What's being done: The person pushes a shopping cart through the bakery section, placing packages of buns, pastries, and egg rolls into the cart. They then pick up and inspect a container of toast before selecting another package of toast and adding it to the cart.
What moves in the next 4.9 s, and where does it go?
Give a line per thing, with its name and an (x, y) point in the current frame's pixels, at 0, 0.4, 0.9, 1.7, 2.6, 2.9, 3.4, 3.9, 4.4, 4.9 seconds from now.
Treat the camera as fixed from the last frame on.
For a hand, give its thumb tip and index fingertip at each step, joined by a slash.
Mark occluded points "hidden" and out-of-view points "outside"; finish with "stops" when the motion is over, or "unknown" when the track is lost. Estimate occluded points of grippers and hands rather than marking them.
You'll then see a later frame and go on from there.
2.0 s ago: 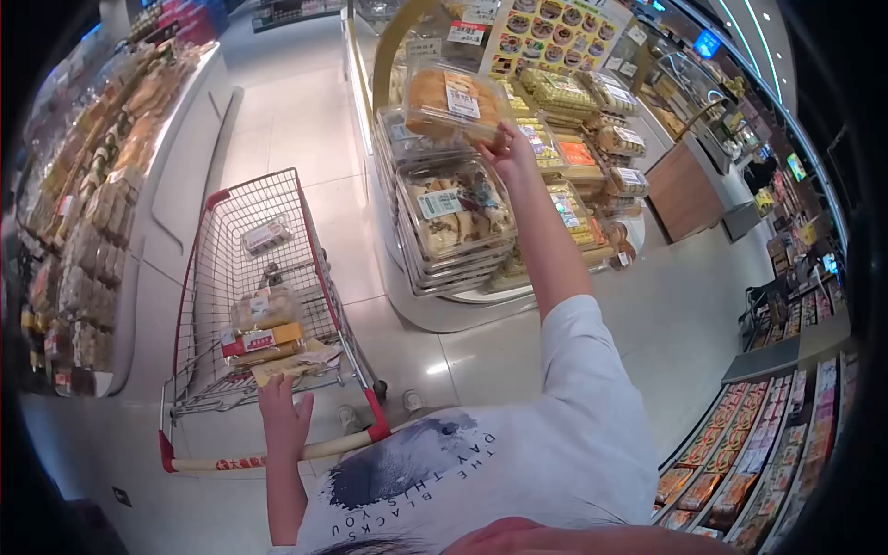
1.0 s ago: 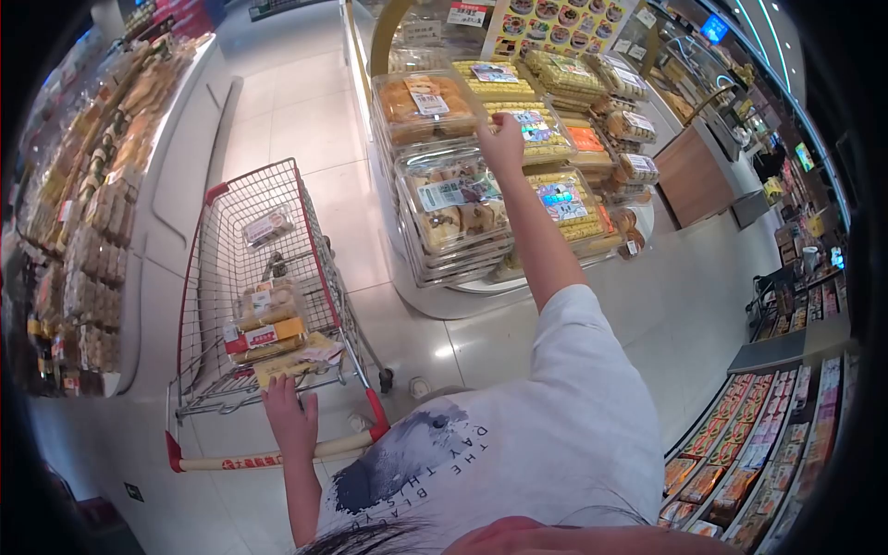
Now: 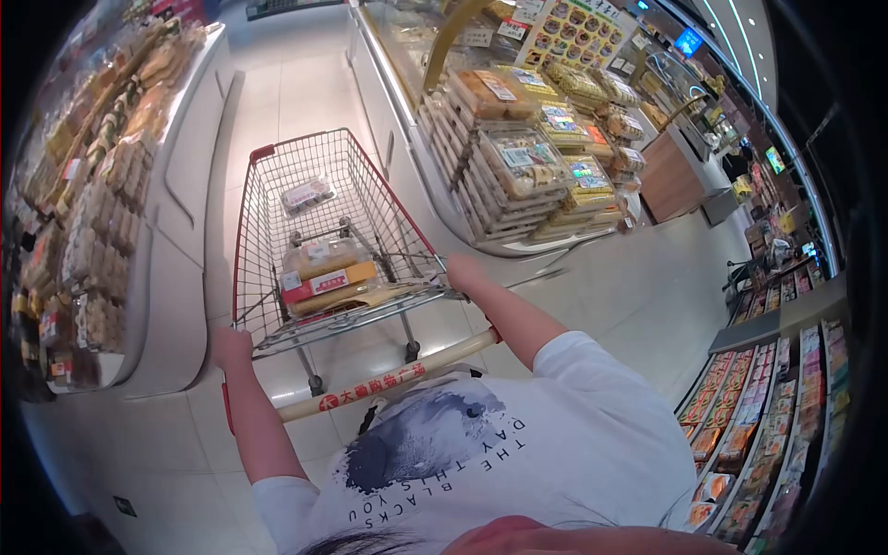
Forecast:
red-trimmed wire shopping cart: (329, 250) (329, 208) (344, 149) (318, 108) (315, 87) (307, 110) (307, 102) (294, 71) (283, 58) (286, 51)
left hand: (245, 334)/(232, 338) (246, 290)/(235, 293) (249, 217)/(237, 222) (232, 153)/(221, 156) (232, 112)/(221, 115) (233, 112)/(222, 114) (231, 109)/(221, 109) (227, 105)/(217, 104) (233, 86)/(226, 87) (241, 75)/(235, 78)
right hand: (452, 272)/(452, 272) (453, 235)/(452, 235) (433, 175)/(432, 176) (390, 122)/(389, 127) (362, 100)/(361, 103) (374, 94)/(380, 102) (426, 115)/(419, 123) (342, 89)/(352, 92) (348, 68)/(350, 71) (345, 53)/(346, 57)

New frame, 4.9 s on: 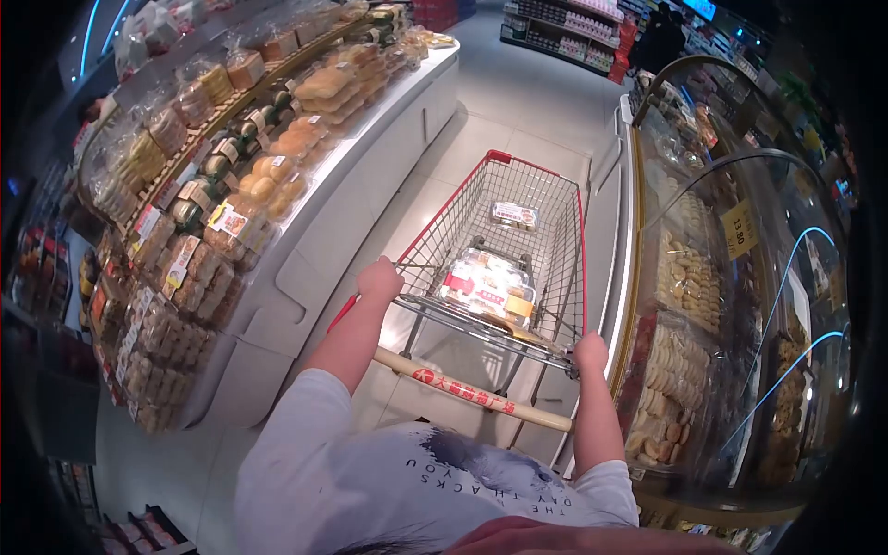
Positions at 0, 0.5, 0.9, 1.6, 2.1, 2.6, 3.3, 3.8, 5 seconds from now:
red-trimmed wire shopping cart: (497, 264) (492, 185) (489, 139) (499, 90) (496, 68) (503, 53) (514, 37) (504, 27) (494, 12)
left hand: (395, 279)/(385, 272) (405, 203)/(397, 200) (412, 158)/(405, 155) (436, 107)/(424, 106) (445, 79)/(435, 79) (457, 61)/(449, 60) (473, 43)/(467, 42) (473, 34)/(466, 33) (472, 18)/(467, 18)
right hand: (586, 343)/(585, 344) (577, 261)/(578, 263) (570, 204)/(570, 208) (559, 131)/(560, 133) (551, 104)/(552, 105) (550, 84)/(551, 85) (553, 59)/(554, 61) (546, 46)/(547, 47) (529, 23)/(530, 24)

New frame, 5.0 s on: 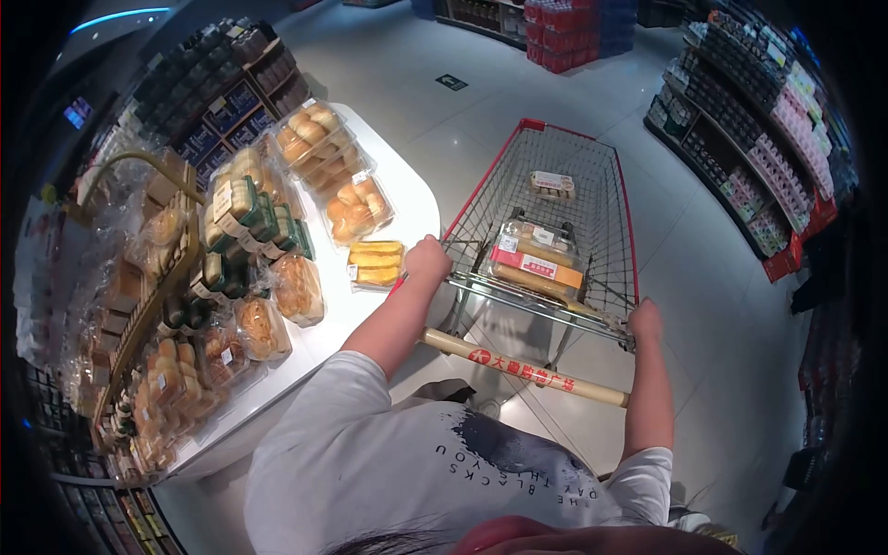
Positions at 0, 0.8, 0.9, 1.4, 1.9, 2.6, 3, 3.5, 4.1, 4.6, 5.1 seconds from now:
red-trimmed wire shopping cart: (544, 233) (515, 147) (516, 141) (526, 99) (490, 104) (476, 107) (472, 100) (504, 43) (479, 83) (499, 68) (497, 68)
clear box of six round buns: (357, 208) (357, 208) (357, 208) (357, 208) (357, 208) (354, 208) (365, 171) (474, 64) (500, 44) (527, 28) (559, 29)
left hand: (443, 258)/(430, 249) (457, 176)/(442, 169) (460, 169)/(446, 164) (470, 140)/(449, 136) (416, 139)/(394, 148) (370, 214)/(376, 222) (374, 178)/(374, 188) (481, 81)/(468, 87) (460, 129)/(456, 149) (530, 110)/(517, 123) (526, 100)/(515, 87)
right hand: (639, 312)/(641, 309) (633, 202)/(635, 200) (632, 190)/(633, 189) (612, 133)/(612, 134) (581, 96)/(581, 97) (562, 86)/(562, 86) (558, 80)/(558, 79) (526, 59)/(509, 62) (545, 47)/(532, 50) (567, 37)/(557, 40) (601, 36)/(591, 39)

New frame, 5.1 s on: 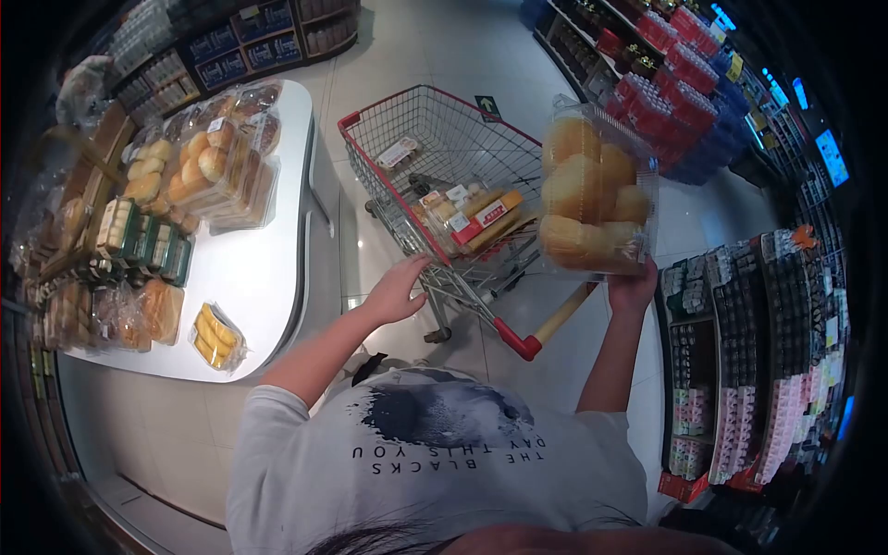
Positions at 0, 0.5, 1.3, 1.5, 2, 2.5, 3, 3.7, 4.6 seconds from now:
red-trimmed wire shopping cart: (451, 191) (451, 171) (451, 139) (448, 132) (451, 131) (438, 136) stops
clear box of six round buns: (597, 191) (516, 136) (429, 117) (427, 123) (427, 129) (402, 139) stops
clear box of six round buns: (205, 164) (205, 164) (205, 164) (205, 164) (205, 164) (205, 164) (199, 161) (218, 144) (435, 134)
left hand: (425, 296)/(428, 260) (421, 220)/(444, 198) (397, 192)/(415, 171) (380, 177)/(397, 157) (382, 178)/(400, 163) (335, 160)/(333, 138) (193, 179)/(203, 196) (202, 178)/(190, 184) (213, 174)/(197, 201)
right hand: (648, 256)/(633, 239) (597, 191)/(594, 192) (454, 136)/(468, 143) (446, 145)/(461, 154) (440, 165)/(447, 173) (443, 170)/(456, 178) (358, 85)/(366, 81) (277, 116)/(279, 118) (456, 129)/(455, 138)

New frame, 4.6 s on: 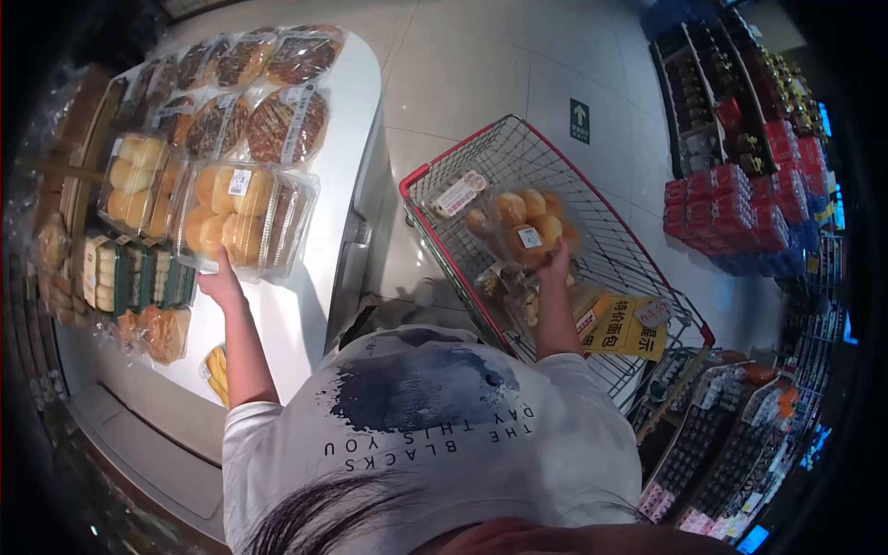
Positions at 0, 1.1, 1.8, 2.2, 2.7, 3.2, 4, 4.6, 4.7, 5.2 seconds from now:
clear box of six round buns: (531, 226) (512, 229) stops
clear box of six round buns: (230, 215) (288, 266) (558, 245) (516, 217) (487, 191) (482, 220) hidden hidden hidden hidden
clear box of six round buns: hidden (201, 249) (247, 220) (250, 221) (258, 249) (293, 240) (499, 188) (498, 177) stops
left hand: (221, 245)/(202, 267) (264, 317)/(257, 295) (246, 255)/(259, 265) (247, 262)/(259, 266) (246, 319)/(251, 304) (251, 323)/(254, 288) (290, 297)/(303, 294) (264, 344)/(274, 339) (271, 332)/(282, 328) (399, 313)/(400, 305)
right hand: (558, 236)/(550, 237) (430, 236)/(429, 220) (597, 266)/(590, 256) (553, 216)/(549, 216) (516, 194)/(520, 202) (421, 233)/(423, 197) (534, 181)/(545, 179) (533, 181)/(536, 190) (565, 199)/(585, 211) (634, 430)/(645, 443)

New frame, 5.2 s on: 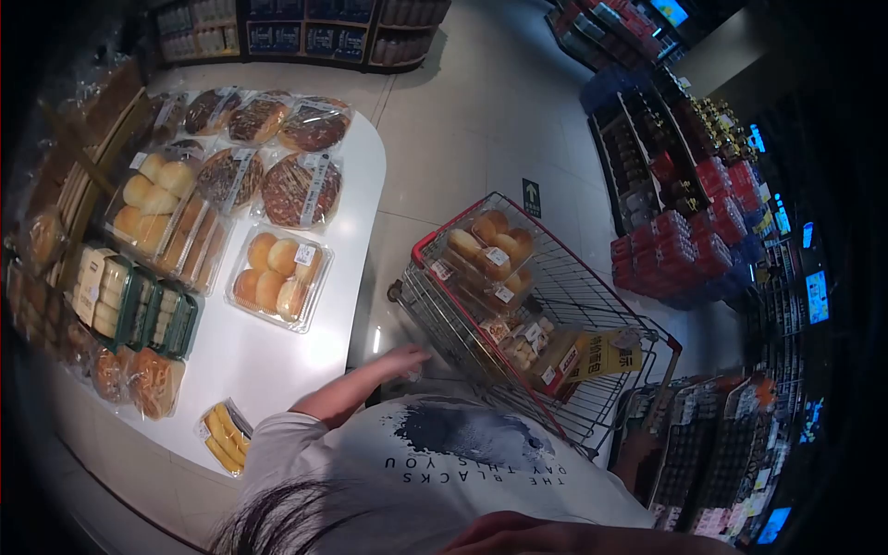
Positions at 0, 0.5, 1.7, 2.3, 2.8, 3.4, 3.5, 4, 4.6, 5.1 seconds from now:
red-trimmed wire shopping cart: (534, 319) (557, 321) (578, 404) (597, 477) outside outside outside outside outside outside
left hand: (429, 356)/(422, 353) (502, 350)/(489, 354) (453, 490)/(448, 483) (560, 541)/(559, 536) outside outside outside outside outside outside
right hand: (637, 428)/(649, 436) (642, 426)/(636, 436) (617, 462)/(610, 468) (590, 505)/(584, 505) (607, 530)/(610, 526) outside outside outside outside outside

